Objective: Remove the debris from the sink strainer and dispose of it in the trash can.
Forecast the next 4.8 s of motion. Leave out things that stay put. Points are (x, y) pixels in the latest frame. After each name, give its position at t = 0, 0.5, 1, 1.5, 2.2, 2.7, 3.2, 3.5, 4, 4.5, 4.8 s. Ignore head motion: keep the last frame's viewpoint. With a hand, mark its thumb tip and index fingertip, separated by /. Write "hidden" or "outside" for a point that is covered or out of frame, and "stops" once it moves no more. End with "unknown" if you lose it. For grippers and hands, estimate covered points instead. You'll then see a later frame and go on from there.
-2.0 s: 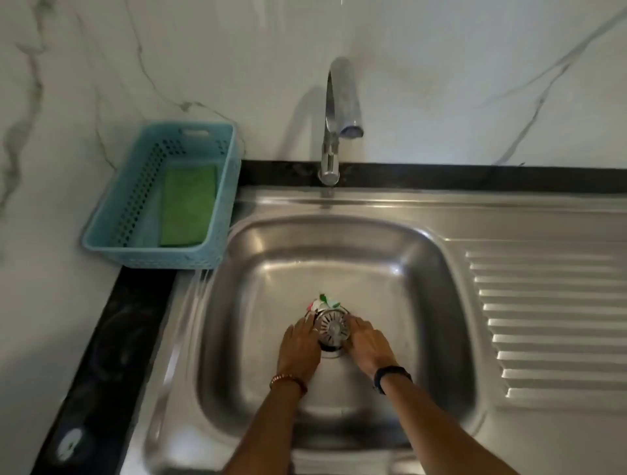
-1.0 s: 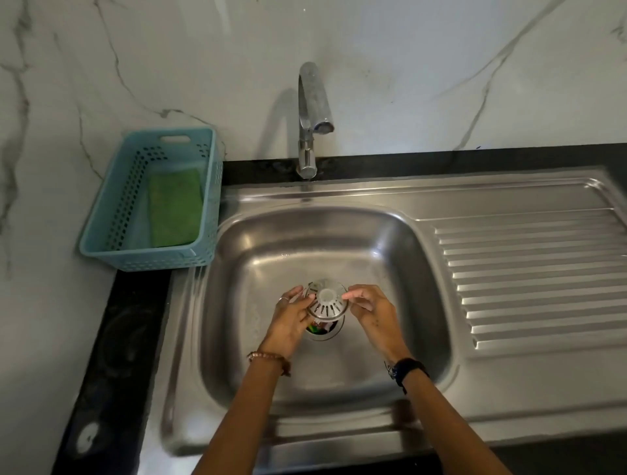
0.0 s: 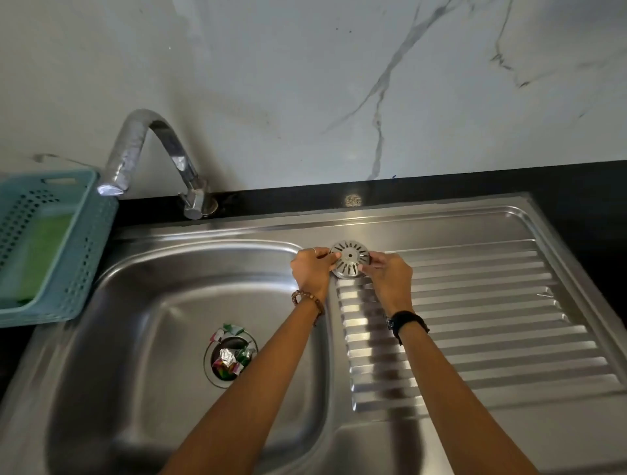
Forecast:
silver foil wrapper scrap: (227, 356) (227, 356) (230, 359) (197, 353) outside outside hidden hidden hidden hidden hidden
small green wrapper scrap: (228, 327) (228, 327) (228, 327) (228, 327) (228, 327) (228, 327) (228, 327) (228, 327) (228, 327) (227, 328) (211, 326)
white and red wrapper scrap: (217, 336) (217, 336) (217, 336) (217, 336) (217, 336) (217, 336) (217, 336) (217, 336) (217, 336) (220, 336) (195, 345)
left hand: (337, 252)/(331, 252) (259, 327)/(263, 327) (223, 360)/(224, 353) (183, 362)/(186, 360) outside outside outside outside (179, 379)/(174, 387) (213, 334)/(215, 333) (191, 343)/(189, 346)
right hand: (360, 266)/(368, 253) (263, 311)/(260, 309) (238, 362)/(248, 357) (202, 361)/(200, 365) outside outside outside outside (206, 366)/(201, 371) (226, 329)/(235, 327) (203, 330)/(210, 338)

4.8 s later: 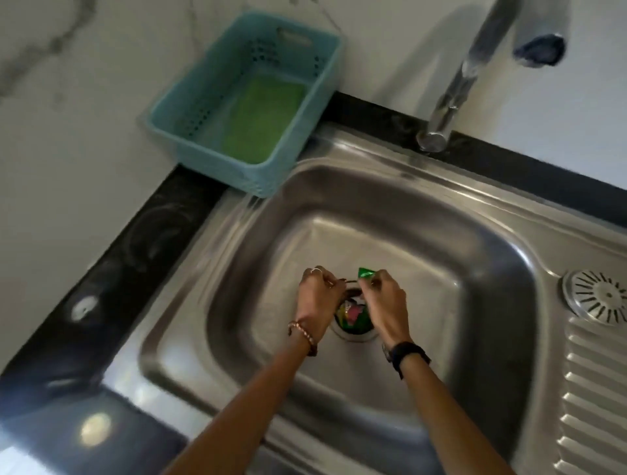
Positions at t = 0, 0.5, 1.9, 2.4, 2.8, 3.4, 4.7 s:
small green wrapper scrap: (366, 274) outside outside stops
white and red wrapper scrap: (341, 283) outside outside hidden hidden hidden hidden
red wrapper scrap: (354, 312) (354, 312) hidden hidden (350, 306) (351, 302) outside
green foil wrapper scrap: (361, 322) (361, 322) hidden hidden (366, 309) (371, 310) outside
left hand: (339, 279)/(336, 281) outside outside (306, 319)/(320, 320) (348, 306)/(348, 301) (347, 305)/(347, 305) outside
right hand: (360, 274)/(361, 285) outside outside (315, 304)/(304, 314) (367, 306)/(368, 304) (379, 302)/(376, 300) outside

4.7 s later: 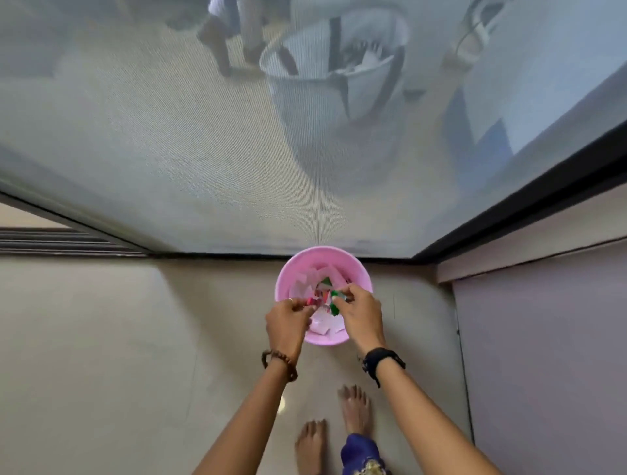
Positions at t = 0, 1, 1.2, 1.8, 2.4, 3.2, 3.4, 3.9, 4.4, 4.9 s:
large green and silver wrapper: outside outside outside outside hidden outside outside hidden (340, 394) (322, 319)

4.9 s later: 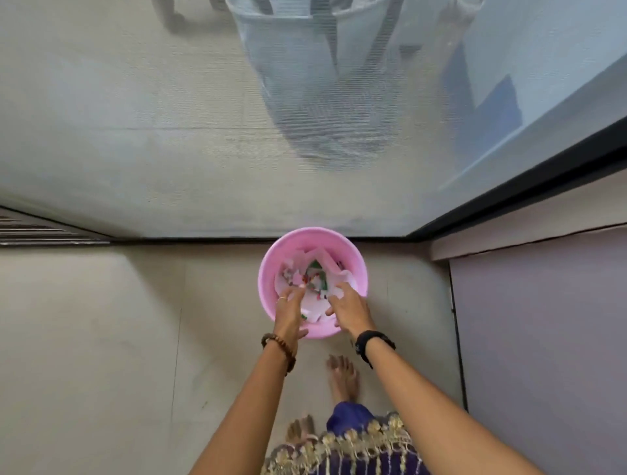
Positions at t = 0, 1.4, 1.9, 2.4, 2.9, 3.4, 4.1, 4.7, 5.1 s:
left hand: (306, 287)/(305, 287) outside outside unknown

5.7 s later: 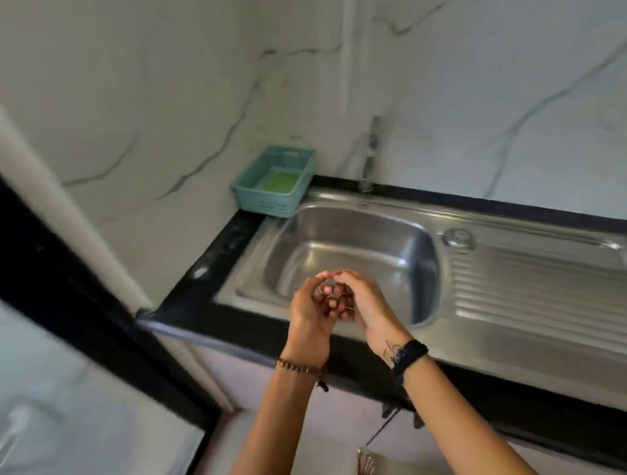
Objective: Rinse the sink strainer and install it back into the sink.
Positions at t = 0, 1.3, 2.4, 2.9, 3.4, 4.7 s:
round steel sink strainer: (458, 238) (404, 237) (352, 236) (356, 231) (350, 234) (357, 230)
left hand: (326, 278)/(336, 280) (405, 228)/(413, 229) (347, 226)/(356, 226) (348, 232)/(353, 227) (342, 225)/(342, 227) (354, 230)/(356, 225)
right hand: (334, 277)/(323, 279) (395, 237)/(404, 225) (355, 224)/(355, 224) (365, 223)/(363, 222) (359, 232)/(355, 235) (362, 159)/(355, 163)

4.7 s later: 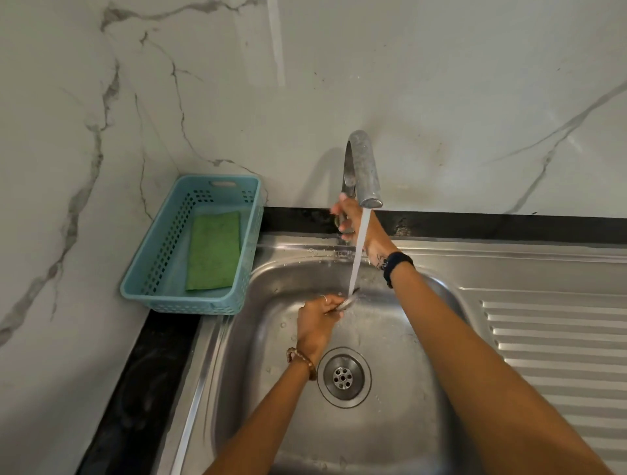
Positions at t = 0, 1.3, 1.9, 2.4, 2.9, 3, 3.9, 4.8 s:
round steel sink strainer: (346, 302) (359, 332) (353, 364) (351, 375) (343, 378) stops
left hand: (344, 312)/(345, 299) (328, 333)/(332, 331) (327, 353)/(329, 352) (330, 373)/(331, 365) (319, 379)/(326, 371) (321, 380)/(325, 372) (332, 377)/(325, 366) (334, 370)/(333, 365)
right hand: (339, 200)/(329, 210) (377, 336)/(375, 333) (364, 360)/(369, 356) (373, 372)/(372, 363) (366, 372)/(361, 366) (363, 370)/(361, 364) (359, 369)/(361, 366) (346, 367)/(351, 366)

